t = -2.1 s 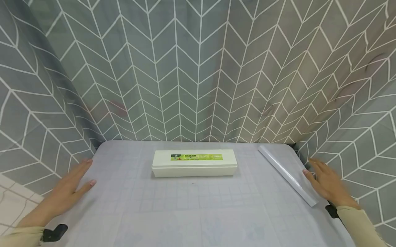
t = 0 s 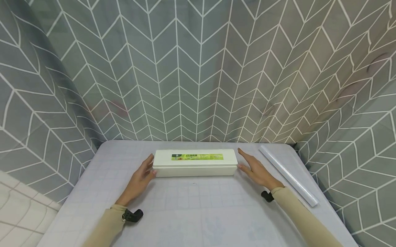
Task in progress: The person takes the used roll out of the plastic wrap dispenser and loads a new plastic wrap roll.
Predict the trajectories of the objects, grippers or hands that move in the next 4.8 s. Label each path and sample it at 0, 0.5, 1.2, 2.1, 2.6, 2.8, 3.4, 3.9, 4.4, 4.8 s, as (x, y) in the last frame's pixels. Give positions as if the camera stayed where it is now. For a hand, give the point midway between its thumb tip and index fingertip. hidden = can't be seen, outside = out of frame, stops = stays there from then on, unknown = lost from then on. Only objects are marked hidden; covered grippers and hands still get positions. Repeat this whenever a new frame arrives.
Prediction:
left hand: (152, 164) (154, 163) (154, 161) (152, 157) (153, 152) (153, 150) (152, 143) stops
right hand: (238, 157) (235, 159) (235, 159) (236, 155) (236, 151) (235, 149) (236, 145) (233, 145) stops

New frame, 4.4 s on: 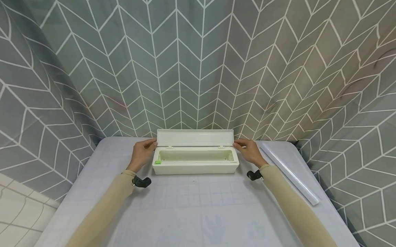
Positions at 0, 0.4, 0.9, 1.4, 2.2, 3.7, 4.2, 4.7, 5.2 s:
thin white used roll: hidden hidden hidden hidden hidden (197, 160) (194, 161) (193, 158) (195, 151)
left hand: (153, 142) (154, 142) (157, 149) (157, 159) stops
right hand: (234, 143) (232, 143) (234, 141) (221, 152) (216, 161) (218, 162) (218, 159) (220, 157) (223, 150)

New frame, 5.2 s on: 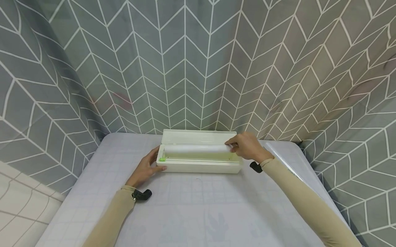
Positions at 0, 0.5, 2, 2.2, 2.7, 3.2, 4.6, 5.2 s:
thin white used roll: (199, 149) (205, 142) (227, 125) (227, 127) (221, 135) hidden (242, 147) (242, 147)
right hand: (228, 148) (235, 141) (249, 129) (250, 131) (244, 138) (241, 144) (241, 148) (240, 148)

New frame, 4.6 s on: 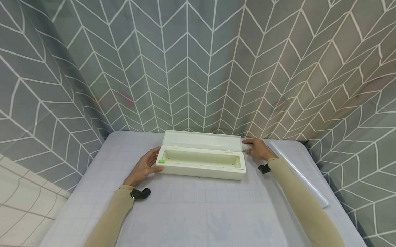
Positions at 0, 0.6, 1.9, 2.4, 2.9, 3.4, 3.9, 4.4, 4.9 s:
right hand: (244, 147) (244, 148) (266, 151) (296, 170) (314, 187) (320, 196) (325, 203) stops

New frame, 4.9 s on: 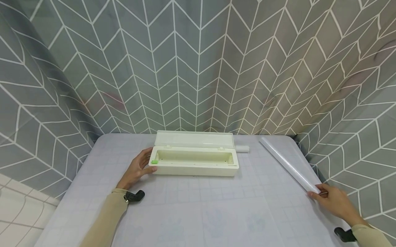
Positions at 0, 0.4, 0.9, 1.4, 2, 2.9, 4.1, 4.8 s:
glossy new plastic wrap roll: (290, 167) (290, 168) (285, 164) (270, 157) (245, 148) (208, 146) (194, 147) (193, 149)
left hand: (153, 159) (153, 159) (151, 157) (146, 150) (151, 154) (152, 151) stops
right hand: (315, 192) (320, 189) (321, 183) (310, 174) (288, 162) (251, 152) (230, 151) (233, 153)

